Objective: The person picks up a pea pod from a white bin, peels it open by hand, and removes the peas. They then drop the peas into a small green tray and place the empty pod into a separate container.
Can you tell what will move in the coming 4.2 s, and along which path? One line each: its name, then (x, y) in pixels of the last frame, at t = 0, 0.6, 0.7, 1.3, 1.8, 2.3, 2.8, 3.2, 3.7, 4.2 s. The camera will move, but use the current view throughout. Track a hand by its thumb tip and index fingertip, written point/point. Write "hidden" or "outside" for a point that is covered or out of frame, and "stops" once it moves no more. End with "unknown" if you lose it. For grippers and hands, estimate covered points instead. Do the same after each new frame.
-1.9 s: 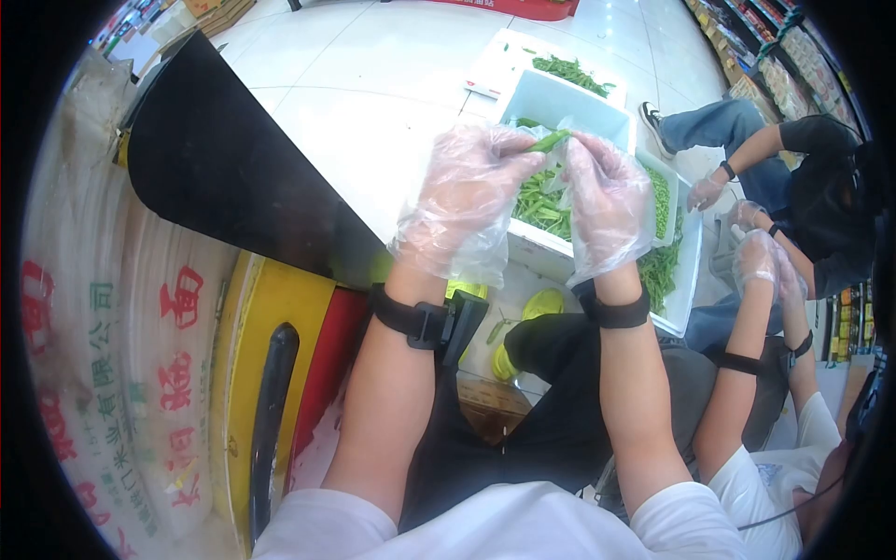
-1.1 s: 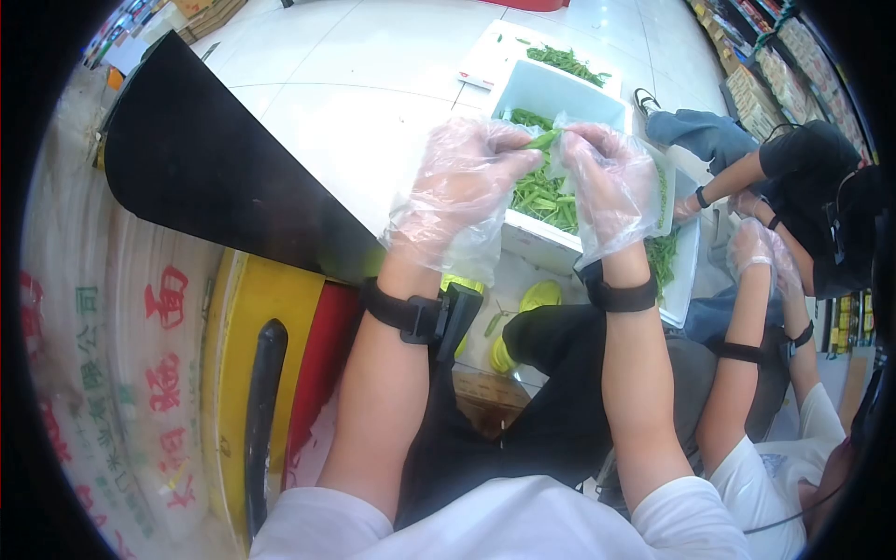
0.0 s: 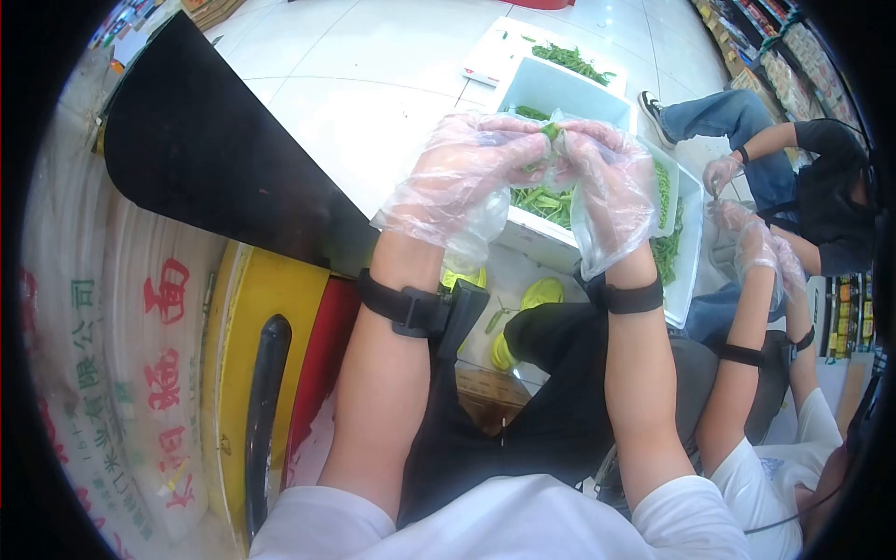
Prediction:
green pea pod: (552, 133) (542, 121) (542, 121) (544, 125) (541, 133) (549, 135) (543, 117) (539, 123) (541, 130) (542, 150)
left hand: (544, 143)/(546, 136) (538, 138)/(538, 118) (539, 140)/(539, 120) (540, 144)/(538, 127) (535, 152)/(538, 139) (546, 150)/(546, 138) (540, 138)/(540, 120) (538, 139)/(536, 123) (542, 142)/(538, 131) (537, 142)/(540, 140)
right hand: (567, 135)/(560, 127) (552, 140)/(556, 120) (550, 139)/(556, 120) (552, 136)/(555, 128) (543, 136)/(552, 139) (555, 133)/(559, 141) (556, 134)/(561, 113) (557, 137)/(552, 115) (556, 140)/(557, 129) (561, 145)/(563, 139)

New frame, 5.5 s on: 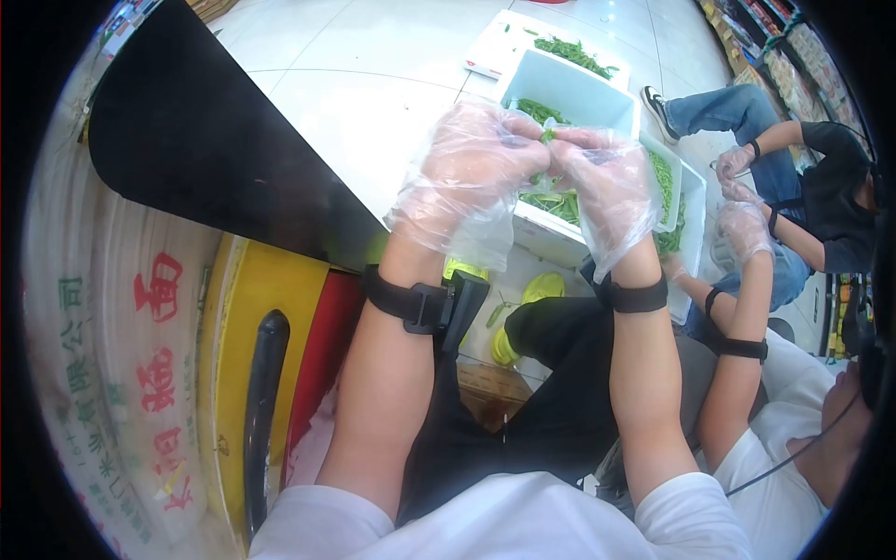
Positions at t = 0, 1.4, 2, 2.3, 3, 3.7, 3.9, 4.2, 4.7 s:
green pea pod: (547, 136) (531, 134) (530, 158) (530, 170) (539, 126) (536, 131) (535, 132) (535, 140) (531, 138)
left hand: (545, 156)/(543, 153) (529, 138)/(525, 137) (519, 147)/(523, 162) (519, 147)/(526, 161) (532, 125)/(535, 121) (529, 132)/(527, 125) (531, 130)/(531, 126) (523, 143)/(529, 143) (539, 133)/(536, 130)
right hand: (552, 146)/(549, 141) (534, 162)/(534, 134) (535, 161)/(533, 145) (541, 165)/(537, 148) (547, 150)/(543, 115) (534, 154)/(538, 119) (537, 153)/(541, 122) (536, 158)/(536, 131) (536, 153)/(537, 128)

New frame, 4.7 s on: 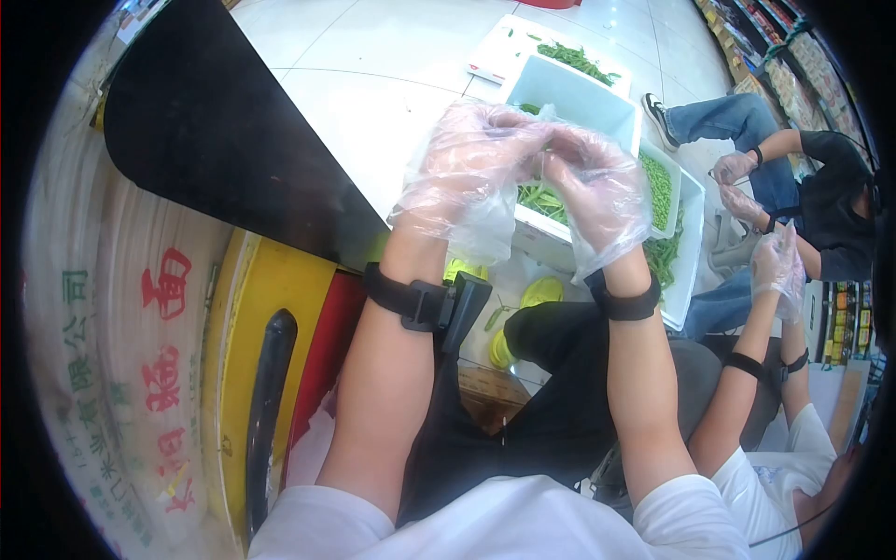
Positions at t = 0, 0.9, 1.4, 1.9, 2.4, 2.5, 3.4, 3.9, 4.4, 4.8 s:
green pea pod: (539, 141) (533, 138) (514, 121) (515, 132) (530, 131) (533, 134) (543, 144) hidden hidden hidden
left hand: (548, 136)/(544, 134) (522, 111)/(526, 122) (503, 90)/(513, 102) (506, 106)/(506, 113) (526, 107)/(528, 115) (529, 108)/(529, 115) (536, 128)/(537, 136) (537, 138)/(537, 142) (537, 134)/(539, 146) (541, 134)/(535, 138)
right hand: (544, 156)/(545, 132) (557, 140)/(556, 133) (616, 121)/(612, 115) (550, 142)/(563, 119) (532, 147)/(539, 127) (534, 147)/(541, 128) (545, 155)/(556, 143) (540, 161)/(547, 147) stops

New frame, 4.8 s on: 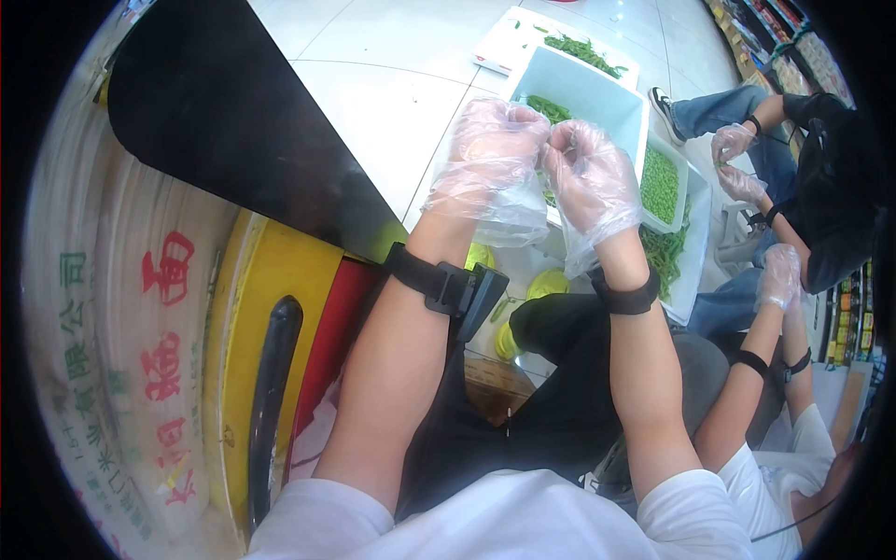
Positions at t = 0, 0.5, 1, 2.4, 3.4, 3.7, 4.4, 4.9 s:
left hand: (548, 128)/(542, 132) (545, 108)/(543, 110) (548, 110)/(553, 120) (541, 105)/(545, 113) (536, 91)/(545, 91) (542, 84)/(552, 85) (544, 91)/(551, 85) (534, 105)/(543, 93)
right hand: (547, 152)/(555, 147) (549, 138)/(556, 126) (554, 140)/(561, 121) (552, 144)/(564, 133) (568, 135)/(574, 127) (588, 116)/(597, 107) (585, 125)/(583, 112) (583, 135)/(581, 115)

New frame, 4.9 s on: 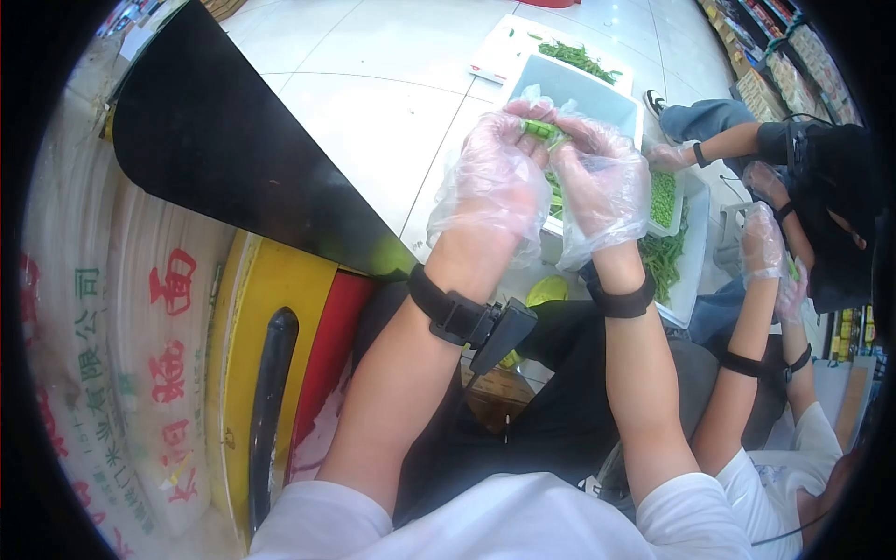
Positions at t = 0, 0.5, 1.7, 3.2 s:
left hand: (516, 116)/(525, 105) (517, 119)/(526, 111) (508, 128)/(525, 116) (493, 103)/(525, 106)
right hand: (566, 143)/(563, 123) (565, 147)/(563, 126) (555, 151)/(559, 133) (590, 135)/(605, 128)

